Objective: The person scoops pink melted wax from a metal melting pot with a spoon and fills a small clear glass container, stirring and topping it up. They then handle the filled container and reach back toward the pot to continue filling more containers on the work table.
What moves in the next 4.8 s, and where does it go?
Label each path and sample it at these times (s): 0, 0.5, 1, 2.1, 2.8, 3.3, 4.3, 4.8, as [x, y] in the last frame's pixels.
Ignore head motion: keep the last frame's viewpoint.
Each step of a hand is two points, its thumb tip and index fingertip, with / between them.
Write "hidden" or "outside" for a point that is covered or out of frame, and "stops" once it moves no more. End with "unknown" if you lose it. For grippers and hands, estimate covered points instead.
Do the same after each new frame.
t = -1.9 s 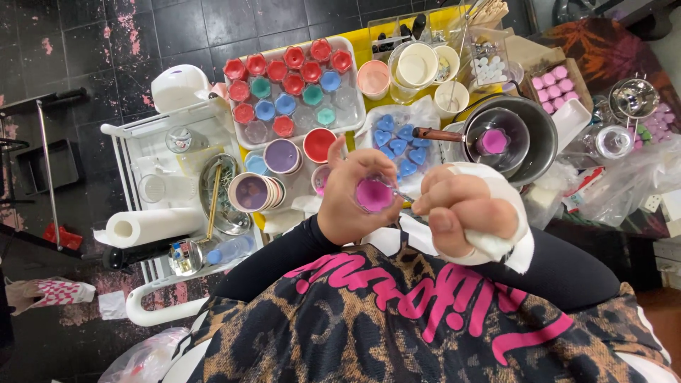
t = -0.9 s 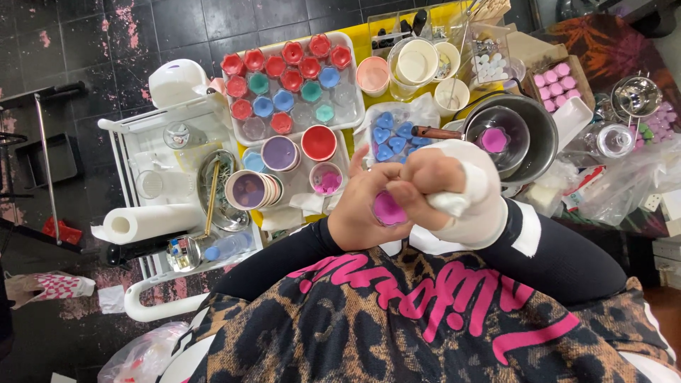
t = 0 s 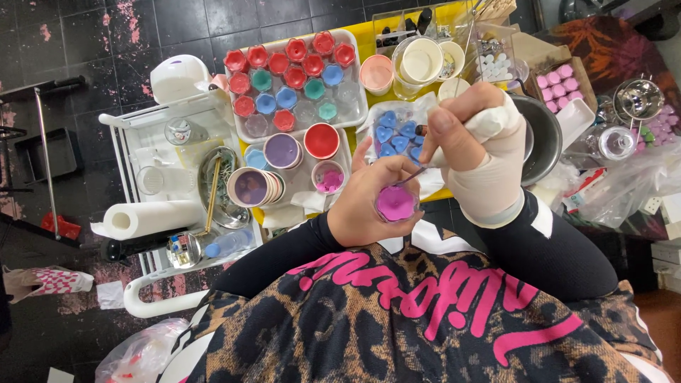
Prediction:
small clear glass container: [396, 203] [343, 200] [316, 184] [318, 178] [322, 176] [319, 177] [312, 181] [312, 183]
thin metal tool with white tissue around its handle: [452, 147] [361, 140] [299, 145] [332, 142] [340, 141] [347, 142] [367, 196] [358, 208]
left hand: [419, 219]/[414, 173] [368, 218]/[337, 170] [333, 193]/[306, 173] [329, 185]/[309, 172] [329, 187]/[312, 175] [324, 186]/[309, 174] [337, 187]/[303, 167] [336, 176]/[302, 172]
right hand: [437, 116]/[450, 133] [347, 133]/[354, 131] [291, 149]/[291, 142] [325, 138]/[331, 135] [336, 135]/[340, 133] [352, 126]/[351, 129] [363, 218]/[374, 190] [335, 204]/[355, 198]

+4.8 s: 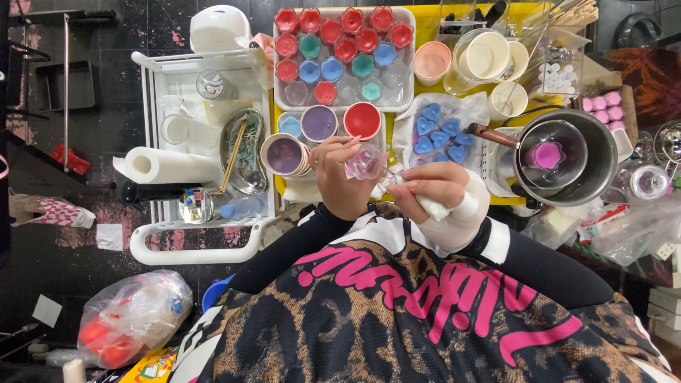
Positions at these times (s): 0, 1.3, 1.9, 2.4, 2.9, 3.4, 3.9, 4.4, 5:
small clear glass container: [362, 164] [367, 162] [371, 163] [372, 163] [371, 163] [369, 162] [352, 164] [345, 178] [355, 173]
thin metal tool with white tissue around its handle: [417, 198] [431, 168] [440, 161] [436, 160] [438, 158] [439, 157] [447, 162] [409, 172] [447, 163]
left hand: [385, 161]/[357, 150] [388, 166]/[365, 144] [388, 166]/[368, 145] [390, 163]/[369, 145] [386, 166]/[370, 147] [384, 167]/[369, 148] [372, 169]/[344, 151] [365, 182]/[337, 162] [368, 180]/[348, 156]
right hand: [391, 189]/[418, 187] [440, 162]/[460, 157] [453, 151]/[471, 148] [448, 149]/[465, 147] [456, 147]/[470, 146] [457, 146]/[471, 145] [461, 161]/[475, 156] [405, 183]/[419, 180] [460, 163]/[479, 157]

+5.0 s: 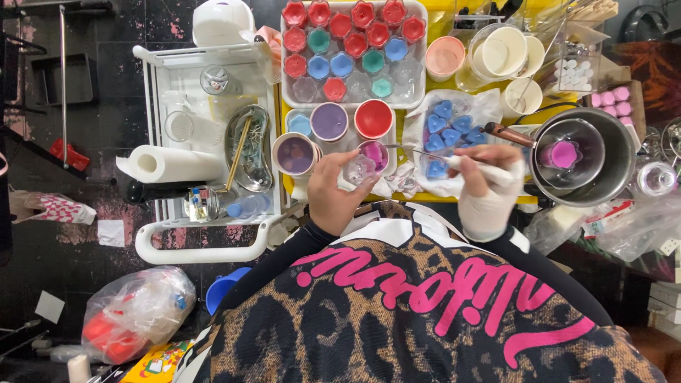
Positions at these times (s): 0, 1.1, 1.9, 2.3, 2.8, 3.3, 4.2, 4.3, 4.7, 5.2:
small clear glass container: [359, 170] [364, 161] [361, 166] [364, 169] [366, 169] [366, 170] [368, 167] [367, 167] [358, 155] [335, 172]
thin metal tool with white tissue around its handle: [452, 161] [434, 185] [455, 194] [400, 199] [405, 200] [412, 206] [418, 209] [417, 208] [417, 191] [410, 187]
left hand: [372, 177]/[351, 153] [368, 173]/[366, 143] [370, 175]/[360, 149] [374, 176]/[364, 151] [375, 174]/[365, 152] [376, 170]/[367, 154] [375, 166]/[368, 151] [374, 165]/[368, 150] [356, 158]/[363, 140] [362, 177]/[329, 147]
right hand: [466, 161]/[485, 155] [418, 178]/[437, 181] [455, 192]/[478, 184] [390, 202]/[404, 201] [390, 206]/[405, 203] [396, 206]/[415, 207] [404, 211]/[418, 210] [404, 209]/[418, 208] [407, 195]/[418, 192] [400, 191]/[414, 187]

